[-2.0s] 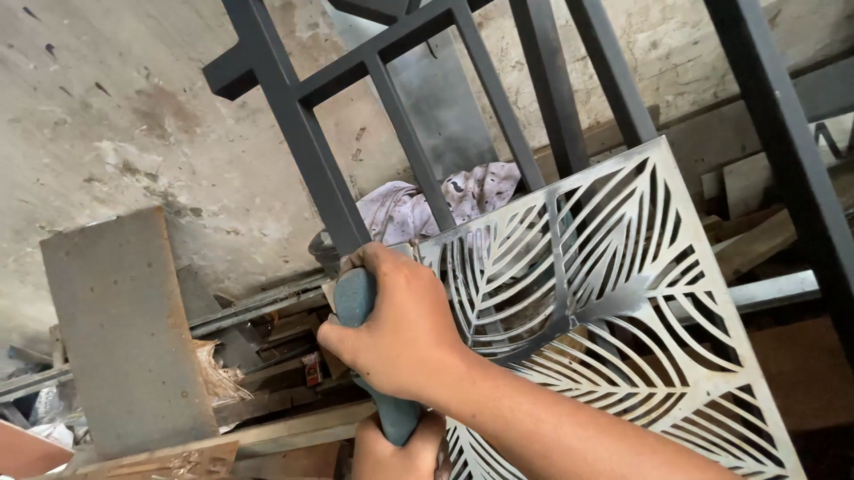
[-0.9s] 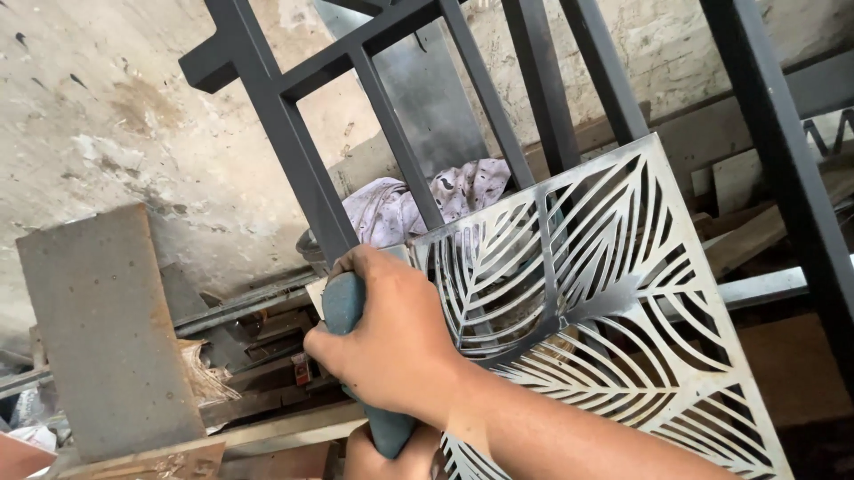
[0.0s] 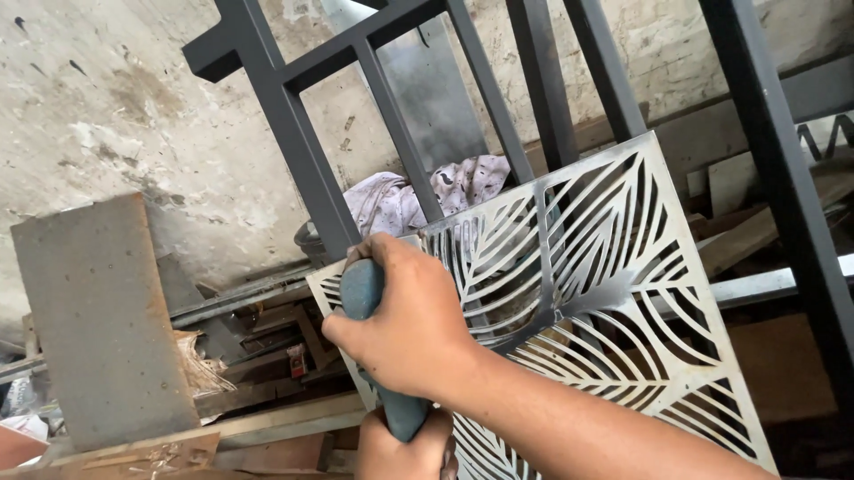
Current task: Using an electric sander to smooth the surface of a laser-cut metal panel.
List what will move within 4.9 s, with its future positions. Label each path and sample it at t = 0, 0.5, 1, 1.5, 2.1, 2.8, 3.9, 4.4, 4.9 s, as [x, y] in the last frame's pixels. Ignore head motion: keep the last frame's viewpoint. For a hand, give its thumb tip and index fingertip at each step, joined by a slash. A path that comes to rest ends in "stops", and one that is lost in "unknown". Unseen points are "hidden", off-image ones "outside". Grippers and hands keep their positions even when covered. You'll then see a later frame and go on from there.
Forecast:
teal electric sander: [387, 331] [373, 339] [367, 341] [385, 336] [360, 343] [395, 332] [368, 341] [388, 336] [380, 341]
left hand: [445, 417]/[442, 457] [436, 414]/[422, 453] [430, 410]/[415, 437] [443, 412]/[436, 444] [418, 419]/[418, 453] [451, 415]/[446, 447] [428, 423]/[425, 464] [445, 423]/[440, 460] [439, 426]/[436, 461]
right hand: [335, 319]/[353, 279] [323, 326]/[345, 293] [317, 328]/[335, 292] [333, 323]/[354, 285] [309, 334]/[325, 294] [344, 318]/[363, 282] [318, 332]/[336, 288] [338, 324]/[358, 285] [329, 328]/[347, 282]

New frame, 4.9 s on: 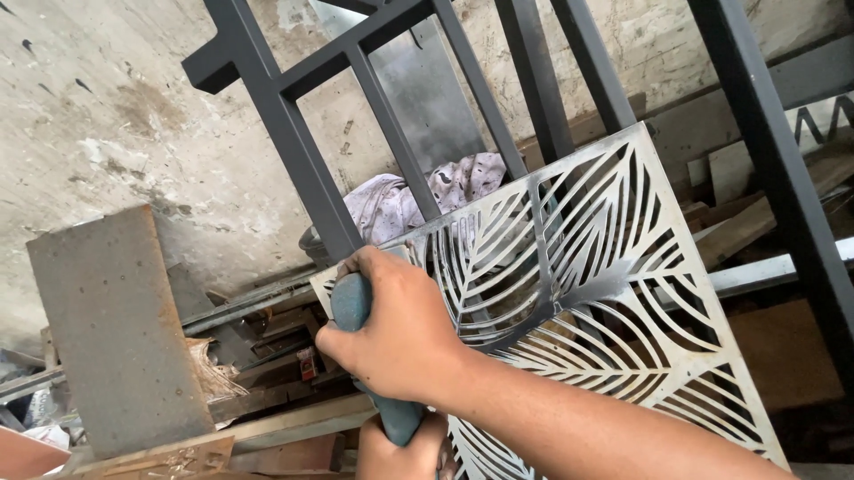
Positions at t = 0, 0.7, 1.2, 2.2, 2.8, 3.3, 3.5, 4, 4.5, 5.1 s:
teal electric sander: [380, 340] [374, 342] [388, 337] [358, 345] [387, 334] [375, 336] [364, 339] [383, 333] [387, 330] [355, 344]
left hand: [441, 422]/[439, 455] [438, 419]/[437, 464] [448, 418]/[445, 452] [418, 421]/[417, 464] [452, 409]/[443, 451] [436, 413]/[436, 459] [425, 418]/[429, 457] [444, 408]/[437, 448] [453, 407]/[445, 449] [420, 422]/[420, 462]
right hand: [329, 328]/[345, 284] [322, 330]/[341, 284] [339, 327]/[360, 294] [309, 337]/[333, 309] [339, 324]/[355, 283] [325, 330]/[343, 294] [314, 334]/[330, 296] [331, 324]/[350, 292] [338, 323]/[352, 279] [306, 339]/[326, 307]

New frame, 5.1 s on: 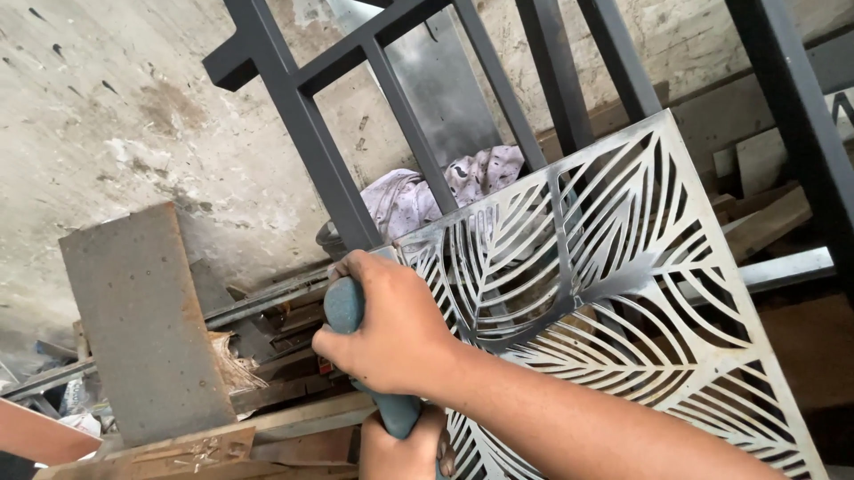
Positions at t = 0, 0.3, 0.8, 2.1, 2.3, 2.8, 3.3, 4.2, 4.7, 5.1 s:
teal electric sander: [375, 337] [381, 338] [399, 331] [392, 334] [400, 332] [390, 337] [374, 345] [400, 333] [376, 344] [378, 338]
left hand: [439, 416]/[440, 456] [445, 414]/[448, 457] [466, 408]/[455, 451] [456, 414]/[448, 449] [464, 410]/[455, 446] [456, 413]/[447, 446] [439, 419]/[440, 464] [467, 402]/[453, 445] [443, 413]/[442, 458] [445, 404]/[447, 447]
right hand: [328, 331]/[346, 300] [333, 329]/[358, 303] [351, 322]/[370, 286] [343, 327]/[363, 294] [351, 322]/[368, 293] [339, 330]/[365, 305] [324, 340]/[340, 310] [350, 326]/[372, 298] [324, 343]/[344, 310] [325, 335]/[342, 300]

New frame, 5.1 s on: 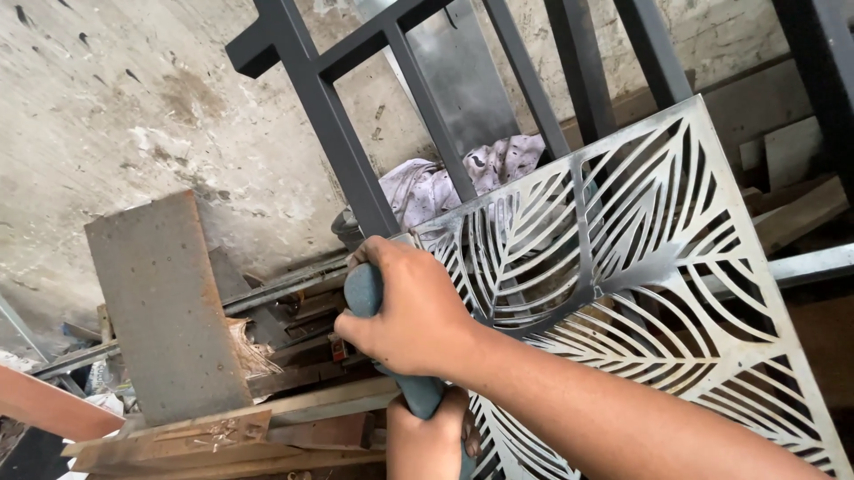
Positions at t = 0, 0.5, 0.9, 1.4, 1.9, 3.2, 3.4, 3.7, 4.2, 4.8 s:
teal electric sander: [396, 323] [428, 305] [421, 308] [394, 320] [408, 309] [397, 334] [392, 335] [380, 342] [416, 324] [406, 327]
left hand: [462, 390]/[463, 432] [494, 381]/[483, 418] [490, 380]/[477, 421] [460, 392]/[456, 437] [471, 384]/[448, 414] [446, 385]/[439, 400] [441, 388]/[426, 407] [428, 390]/[421, 408] [469, 376]/[456, 393] [459, 374]/[452, 391]
right hand: [345, 317]/[361, 284] [379, 297]/[394, 263] [376, 302]/[391, 264] [346, 313]/[361, 276] [354, 299]/[374, 249] [354, 286]/[340, 265] [345, 290]/[331, 268] [333, 297]/[319, 277] [370, 277]/[358, 256] [360, 278]/[345, 258]

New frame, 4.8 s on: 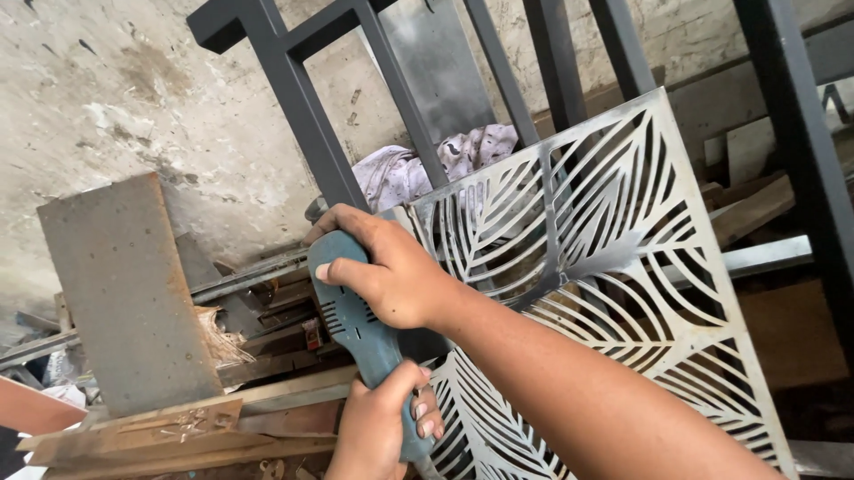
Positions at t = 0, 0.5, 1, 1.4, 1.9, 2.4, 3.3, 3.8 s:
teal electric sander: [374, 317] [337, 327] [357, 320] [392, 306] [384, 313] [386, 311] [536, 257] [521, 255]
left hand: [427, 364]/[420, 380] [390, 375]/[383, 394] [411, 372]/[397, 392] [445, 360]/[437, 381] [442, 366]/[423, 387] [446, 371]/[428, 388] [617, 319]/[612, 321] [639, 297]/[641, 319]
right hand: [324, 268]/[311, 248] [282, 286]/[273, 269] [304, 277]/[296, 259] [344, 261]/[329, 237] [340, 274]/[322, 250] [340, 277]/[324, 248] [501, 219]/[492, 193] [449, 288]/[471, 186]

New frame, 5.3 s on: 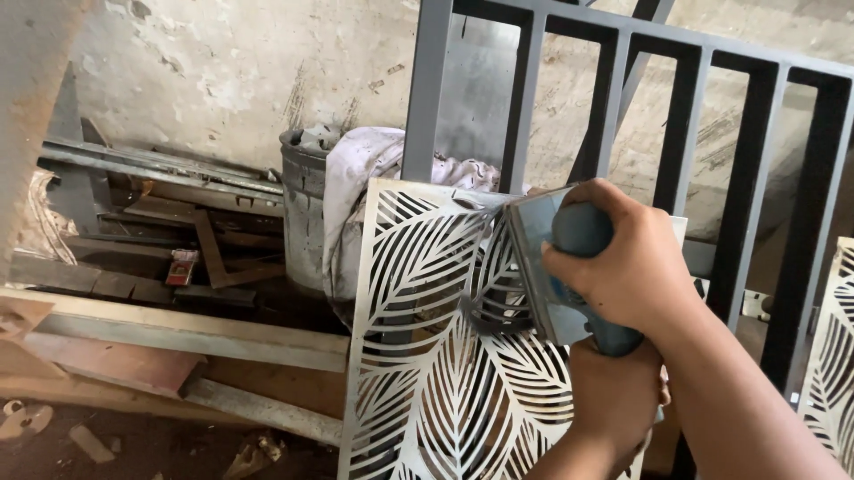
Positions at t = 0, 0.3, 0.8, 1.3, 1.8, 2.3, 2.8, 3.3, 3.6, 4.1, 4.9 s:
teal electric sander: [579, 269] [584, 268] [581, 284] [580, 283] [590, 278] [588, 273] [584, 277] [585, 276] [587, 279] [587, 275] [580, 292]
left hand: [660, 341]/[655, 367] [660, 346]/[648, 362] [687, 347]/[675, 365] [682, 350]/[670, 364] [677, 346]/[666, 358] [669, 342]/[658, 352] [666, 346]/[659, 364] [666, 350]/[662, 365] [668, 349]/[664, 365] [671, 350]/[660, 372] [683, 345]/[669, 370]
right hand: [545, 250]/[564, 217] [545, 238]/[570, 201] [543, 240]/[570, 206] [543, 244]/[570, 208] [551, 243]/[576, 208] [550, 242]/[576, 205] [550, 240]/[576, 206] [552, 239]/[577, 207] [554, 238]/[581, 206] [548, 250]/[572, 216] [542, 249]/[566, 217]

